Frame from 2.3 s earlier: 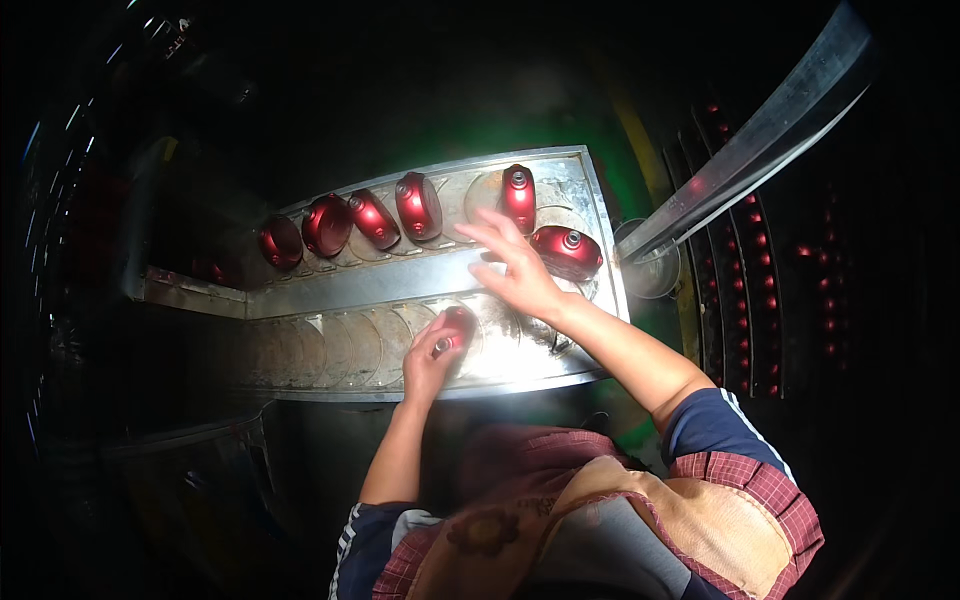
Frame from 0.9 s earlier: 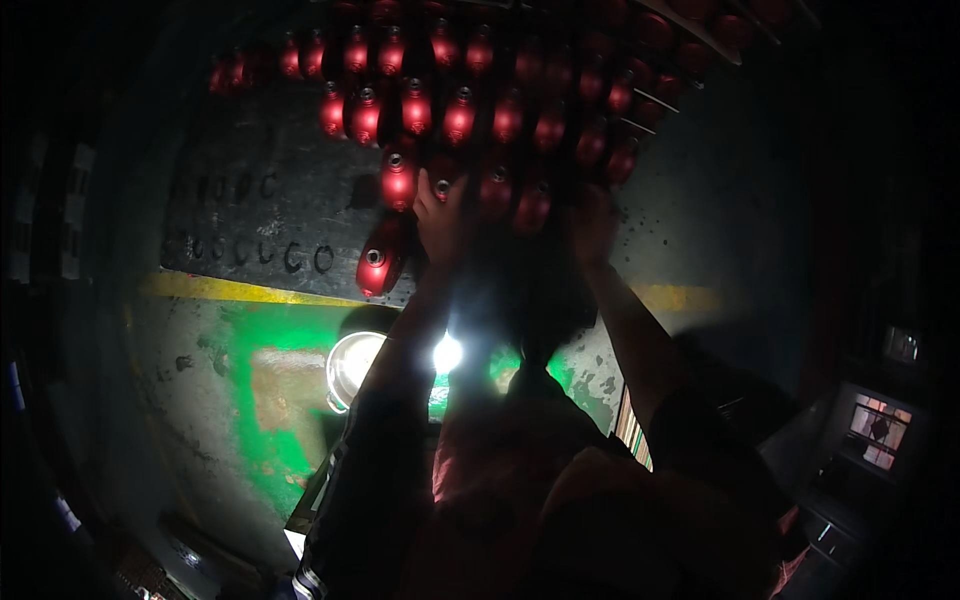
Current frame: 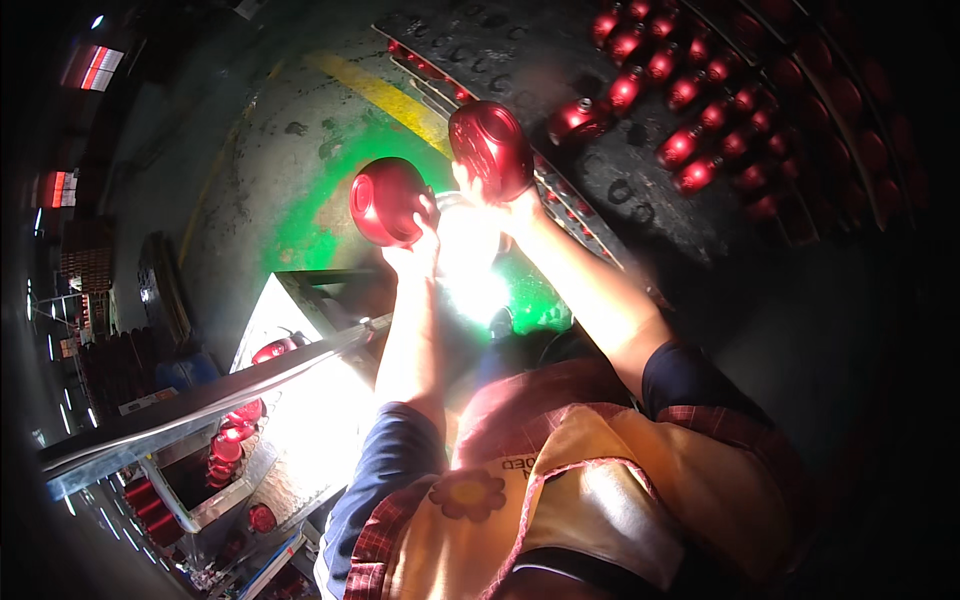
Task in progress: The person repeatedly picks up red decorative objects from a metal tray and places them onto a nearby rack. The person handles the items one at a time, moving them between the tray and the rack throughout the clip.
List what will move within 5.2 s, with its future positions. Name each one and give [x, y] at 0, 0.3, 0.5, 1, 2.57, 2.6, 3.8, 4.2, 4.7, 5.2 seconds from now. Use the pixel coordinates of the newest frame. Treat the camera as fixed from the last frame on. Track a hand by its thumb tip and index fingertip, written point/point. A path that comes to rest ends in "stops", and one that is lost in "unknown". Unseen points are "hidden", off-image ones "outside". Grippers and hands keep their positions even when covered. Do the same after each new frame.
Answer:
red round bottle: [390, 201] [349, 200] [345, 236] [335, 472] hidden hidden hidden hidden hidden hidden
red round bottle: [490, 150] [436, 156] [452, 182] [409, 408] hidden hidden hidden hidden hidden hidden
red round bottle: [578, 120] [578, 120] [578, 120] [578, 120] [575, 107] [573, 108] [335, 194] [386, 363] [243, 462] [220, 411]
red round bottle: [698, 174] [698, 174] [698, 174] [698, 174] [698, 177] [699, 179] [433, 150] [498, 284] [455, 391] [243, 367]
left hand: [374, 219]/[401, 189] [339, 217]/[371, 182] [327, 258]/[349, 222] [320, 480]/[307, 465] [570, 134]/[584, 105] [571, 133]/[585, 106] [344, 197]/[368, 177] [368, 366]/[385, 340] [236, 462]/[222, 457] [231, 399]/[212, 397]
right hand: [511, 138]/[468, 136] [456, 144]/[412, 150] [476, 172]/[424, 178] [414, 395]/[399, 364] [678, 168]/[703, 155] [681, 172]/[706, 160] [456, 133]/[401, 138] [509, 270]/[459, 278] [456, 378]/[433, 370] [244, 371]/[222, 351]

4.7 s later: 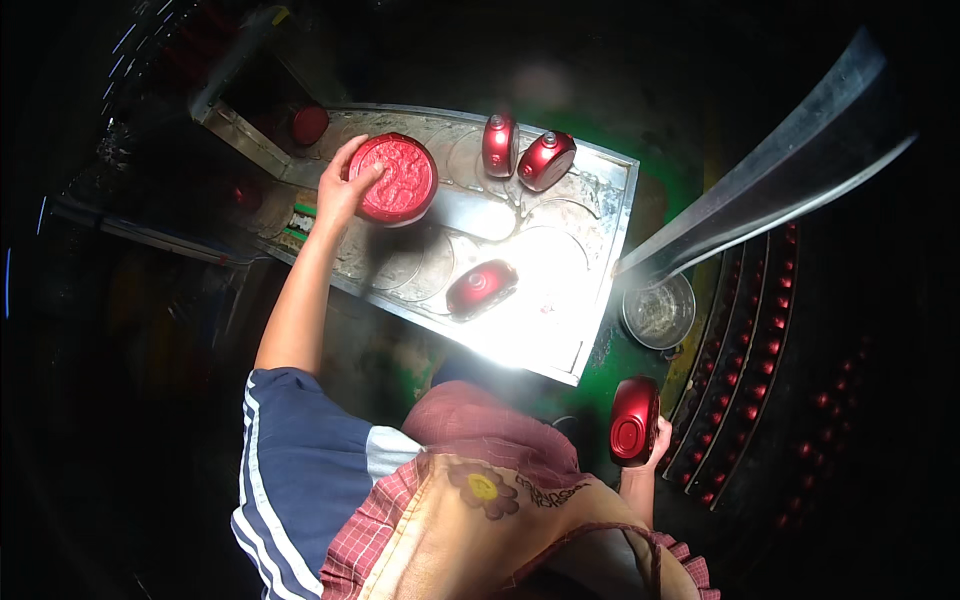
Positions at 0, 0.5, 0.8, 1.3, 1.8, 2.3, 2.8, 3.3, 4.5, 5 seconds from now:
red round bottle: [391, 178] [409, 117] [408, 112] [408, 112] hidden hidden hidden hidden hidden hidden
red round bottle: [633, 420] [581, 160] [570, 155] [551, 160] [551, 160] hidden hidden hidden hidden hidden
red round bottle: [498, 145] [498, 145] [472, 143] [467, 116] [713, 241] hidden hidden hidden hidden hidden
red round bottle: [825, 401] [825, 401] [825, 401] [825, 401] [825, 401] [825, 401] [837, 401] [810, 349] [678, 400] [461, 138]
red round bottle: [807, 449] [807, 449] [807, 449] [807, 449] [807, 449] [807, 449] [808, 458] [822, 406] [761, 438] [670, 356]
left hand: [384, 166]/[370, 138] [424, 129]/[418, 101] [478, 134]/[471, 114] [460, 123]/[457, 105] [739, 393]/[739, 390] [812, 411]/[825, 407] [811, 414]/[826, 409] [808, 338]/[804, 331] [669, 365]/[668, 343] [464, 140]/[446, 105]
right hand: [662, 418]/[650, 392] [593, 176]/[617, 142] [551, 163]/[564, 137] [635, 290]/[640, 259] [761, 456]/[767, 446] [804, 442]/[812, 448] [796, 465]/[799, 470] [812, 411]/[810, 392] [757, 435]/[740, 409] [711, 361]/[705, 319]

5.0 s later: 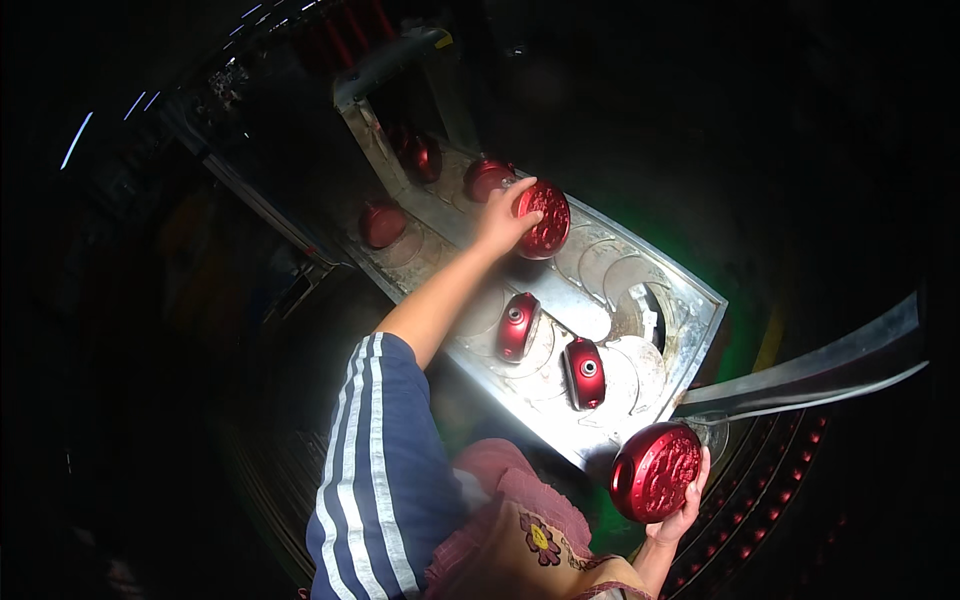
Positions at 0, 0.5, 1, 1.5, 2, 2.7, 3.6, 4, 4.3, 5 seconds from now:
red round bottle: [538, 219] [537, 198] [493, 184] [493, 184] hidden hidden hidden hidden hidden hidden
red round bottle: [657, 471] [597, 232] [550, 214] [573, 237] hidden hidden hidden hidden hidden hidden
red round bottle: [811, 576] [811, 576] [811, 576] [811, 576] [811, 576] [800, 583] [773, 444] [784, 421] [761, 469] [591, 245]
red round bottle: hidden hidden hidden hidden hidden hidden [816, 526] [846, 501] [787, 558] [668, 537]
left hand: [540, 221]/[533, 184] [543, 221]/[547, 193] [488, 285]/[484, 262] [666, 453]/[680, 439] [743, 552]/[750, 553] [789, 593]/[797, 595] [775, 439]/[781, 460] [760, 408]/[765, 423] [722, 458]/[731, 458] [600, 247]/[603, 215]
right hand: [696, 486]/[705, 445] [610, 254]/[631, 228] [542, 228]/[555, 200] [699, 501]/[714, 474] outside outside [792, 504]/[799, 494] [802, 522]/[804, 495] [782, 557]/[789, 524] [691, 557]/[712, 528]

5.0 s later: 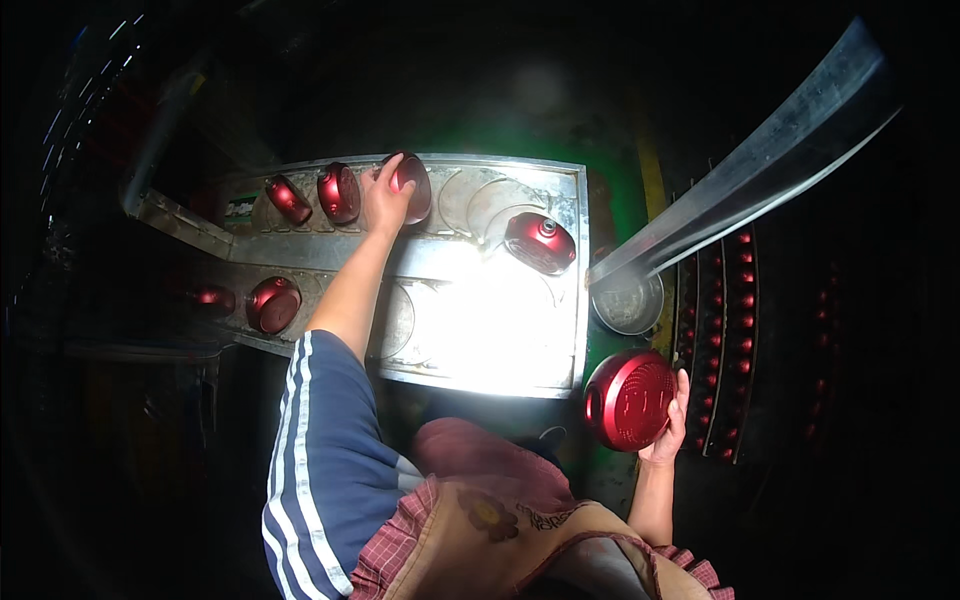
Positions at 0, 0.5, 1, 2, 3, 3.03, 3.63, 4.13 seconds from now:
red round bottle: [405, 189] [366, 180] [366, 180] hidden hidden hidden hidden hidden
red round bottle: [630, 399] [409, 166] [321, 187] hidden hidden hidden hidden hidden
red round bottle: hidden hidden hidden [830, 392] [738, 303] [732, 294] [657, 237] [752, 259]
red round bottle: hidden hidden hidden [812, 450] [807, 379] [812, 365] [760, 274] [807, 370]
left hand: [411, 186]/[398, 157] [349, 275]/[342, 251] [438, 357]/[447, 338] [828, 404]/[840, 399] [748, 301]/[755, 304] [741, 296]/[750, 300] [661, 235]/[687, 241] [758, 244]/[746, 224]
right hand: [672, 401]/[674, 365] [407, 180]/[407, 151] [401, 339]/[390, 321] [817, 444]/[827, 447] [821, 398]/[818, 373] [821, 382]/[820, 355] [775, 264]/[758, 238] [816, 374]/[823, 368]

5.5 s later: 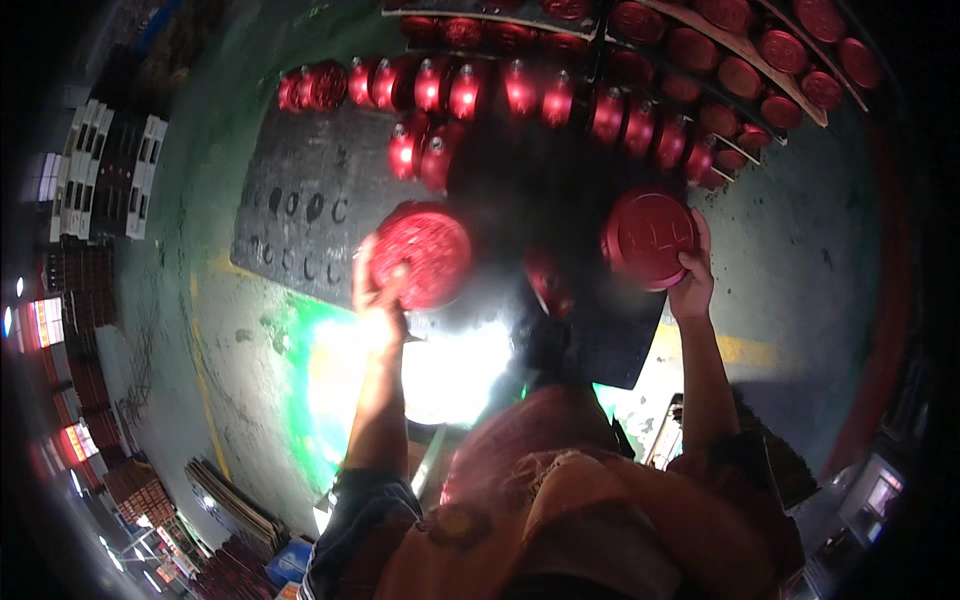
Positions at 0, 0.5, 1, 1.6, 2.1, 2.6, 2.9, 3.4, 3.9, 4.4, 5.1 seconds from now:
red round bottle: [420, 255] [363, 452] [362, 459] [338, 276] stops
red round bottle: [650, 240] [428, 400] [396, 446] [475, 283] stops
red round bottle: [406, 148] [406, 148] [406, 148] [406, 148] [411, 136] [341, 213] [322, 405] [341, 460] [384, 425] [433, 311] [440, 317]
red round bottle: [439, 157] [439, 157] [439, 157] [439, 157] [450, 140] [471, 161] [389, 329] [337, 445] [538, 402] [621, 294] [612, 299]
left hand: [399, 272]/[380, 241] [357, 450]/[370, 423] [364, 456]/[357, 437] [349, 279]/[330, 261] [425, 168]/[422, 132] [330, 237]/[306, 210] [304, 411]/[312, 377] [343, 464]/[349, 438] [362, 432]/[362, 407] [460, 313]/[445, 292] [470, 306]/[464, 285]
right hand: [679, 259]/[684, 209] [426, 388]/[414, 387] [399, 424]/[380, 407] [473, 302]/[456, 285] [434, 180]/[434, 144] [490, 168]/[492, 124] [408, 292]/[385, 282] [334, 428]/[318, 438] [561, 388]/[551, 355] [603, 303]/[608, 276] [589, 291]/[590, 264]

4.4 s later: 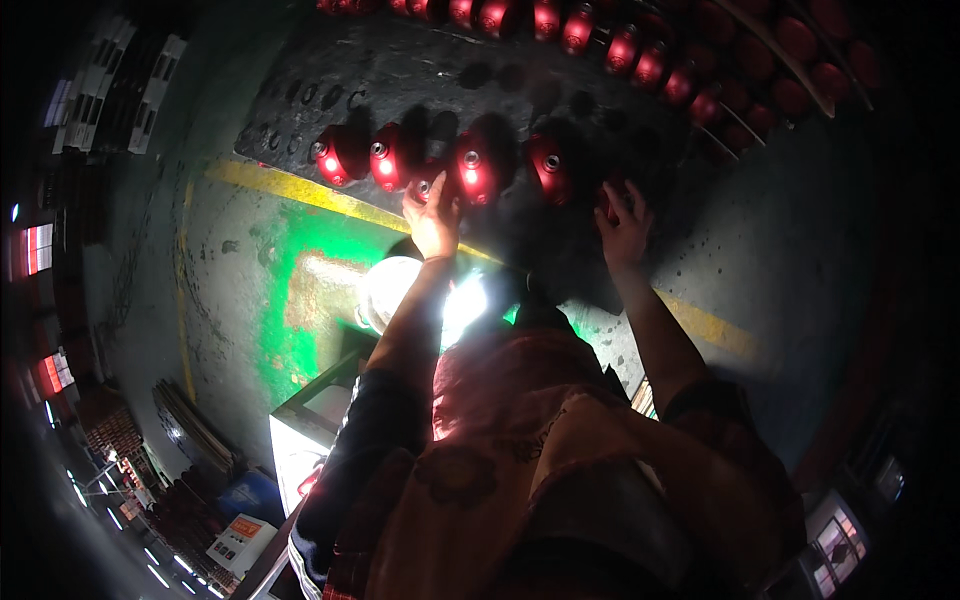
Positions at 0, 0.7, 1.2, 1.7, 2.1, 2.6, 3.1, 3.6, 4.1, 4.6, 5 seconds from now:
red round bottle: [549, 168] [549, 168] [549, 171] [542, 346] [502, 498] [369, 554] [337, 556] [308, 573] [271, 566] stops
red round bottle: [474, 168] [474, 168] [470, 164] [457, 359] [449, 549] [332, 596] [292, 539] [292, 509] hidden hidden hidden
red round bottle: [429, 192] [436, 189] [435, 192] [474, 410] [456, 585] outside [310, 561] hidden hidden hidden hidden
red round bottle: [618, 207] [609, 208] [603, 287] [592, 366] [550, 486] [412, 553] [383, 561] [350, 580] [299, 560] [289, 547] [280, 557]
red round bottle: hidden hidden hidden hidden [294, 454] [294, 454] [294, 454] [294, 454] [294, 454] [290, 496] [279, 515]
left hand: [454, 203]/[444, 176] [467, 187]/[465, 164] [477, 183]/[481, 166] [463, 405]/[458, 382] [437, 562]/[430, 554] [328, 599]/[323, 596] [289, 544]/[285, 540] [271, 523]/[268, 519] [284, 553]/[275, 547] [278, 536]/[270, 533] [273, 544]/[264, 545]
right hand: [599, 215]/[607, 187] [587, 198]/[590, 172] [555, 188]/[554, 173] [575, 344]/[570, 329] [519, 482]/[509, 477] [388, 540]/[376, 539] [353, 557]/[344, 556] [314, 583]/[306, 581] [271, 544]/[266, 540] [266, 541]/[259, 535] [263, 553]/[251, 548]

